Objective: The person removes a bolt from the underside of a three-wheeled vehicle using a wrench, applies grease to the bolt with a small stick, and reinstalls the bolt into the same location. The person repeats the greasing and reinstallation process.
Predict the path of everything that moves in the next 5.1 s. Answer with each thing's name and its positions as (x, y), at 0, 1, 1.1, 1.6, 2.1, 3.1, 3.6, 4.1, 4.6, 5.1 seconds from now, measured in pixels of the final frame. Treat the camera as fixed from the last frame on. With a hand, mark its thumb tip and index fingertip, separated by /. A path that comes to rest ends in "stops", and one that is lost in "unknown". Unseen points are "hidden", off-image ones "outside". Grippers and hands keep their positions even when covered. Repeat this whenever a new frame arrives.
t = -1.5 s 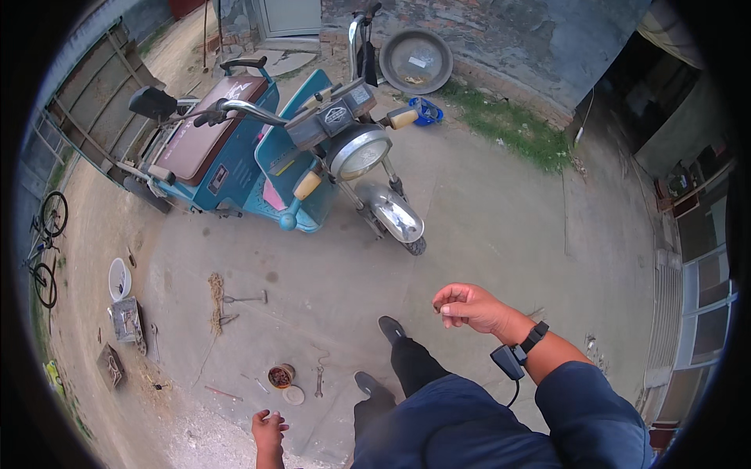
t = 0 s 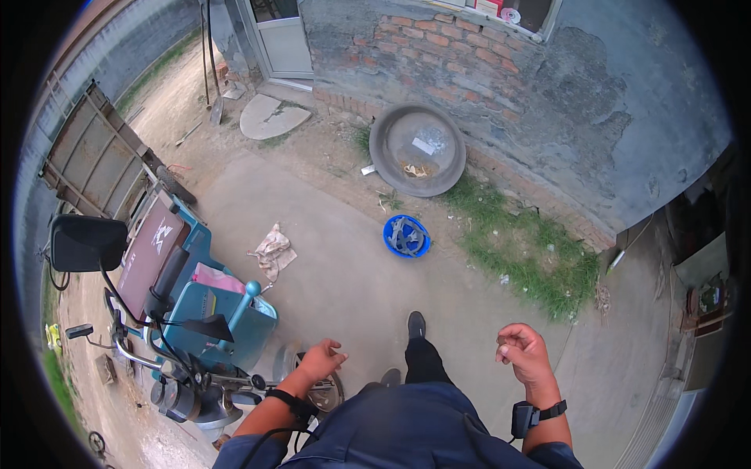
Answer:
small metal bolt: (501, 345) (291, 98) (272, 95) (201, 108) (163, 132) (141, 187) (148, 191) (152, 185) (152, 180) (152, 179)
left hand: (346, 356)/(337, 348) (266, 135)/(267, 142) (254, 117)/(258, 123) (204, 108)/(205, 112) (170, 128)/(172, 130) (140, 186)/(142, 189) (147, 190)/(149, 193) (152, 184)/(154, 186) (153, 180)/(154, 181) (151, 178)/(153, 179)
right hand: (501, 348)/(502, 334) (292, 100)/(289, 97) (273, 97)/(270, 94) (202, 103)/(196, 104) (164, 124)/(160, 125) (142, 158)/(142, 159) (141, 177)/(143, 180) stops

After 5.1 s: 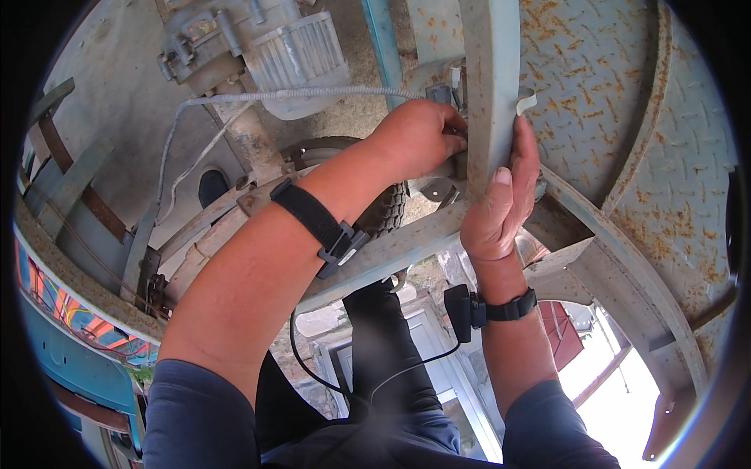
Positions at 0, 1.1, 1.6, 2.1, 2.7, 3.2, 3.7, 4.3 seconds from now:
left hand: (461, 145)/(460, 134) (463, 146)/(469, 130) (460, 145)/(469, 112) stops

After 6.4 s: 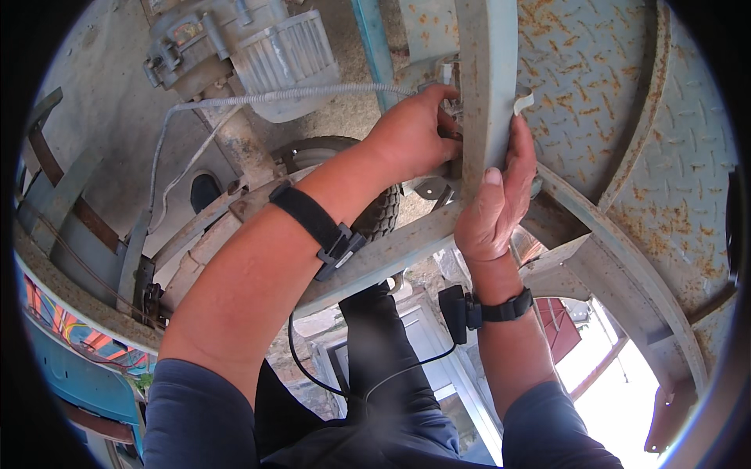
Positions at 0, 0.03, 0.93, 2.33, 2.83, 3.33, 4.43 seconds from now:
left hand: (459, 149)/(451, 100) (458, 149)/(450, 100) (457, 148)/(450, 99) (457, 148)/(455, 102) (449, 147)/(452, 103) (438, 148)/(450, 102) (440, 143)/(439, 85)

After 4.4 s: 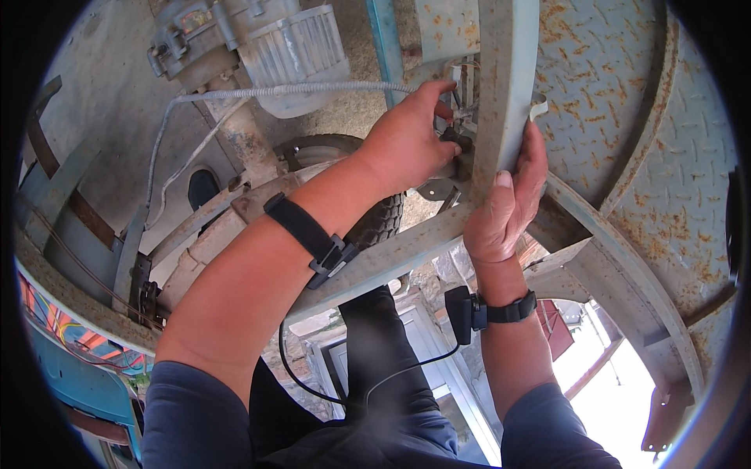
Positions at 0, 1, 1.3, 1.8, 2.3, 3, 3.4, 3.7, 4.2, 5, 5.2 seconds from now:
left hand: (448, 145)/(449, 87) (450, 145)/(464, 83) (461, 150)/(472, 94) (464, 147)/(471, 92) (461, 145)/(472, 94) (458, 146)/(472, 98) (461, 146)/(472, 94) stops

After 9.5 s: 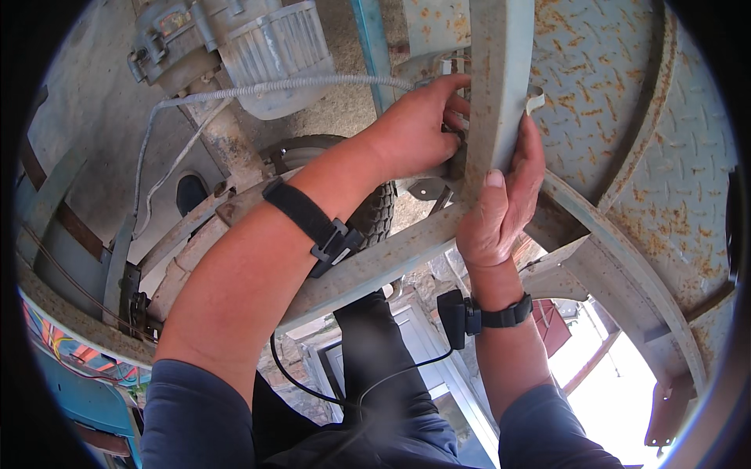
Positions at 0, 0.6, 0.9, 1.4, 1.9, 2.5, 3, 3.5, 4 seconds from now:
left hand: (455, 140)/(467, 87) (461, 142)/(470, 91) (465, 141)/(466, 87) (460, 144)/(469, 88) (461, 134)/(459, 75) (440, 176)/(435, 105) (454, 176)/(436, 111) (453, 164)/(433, 114) (423, 193)/(458, 129)

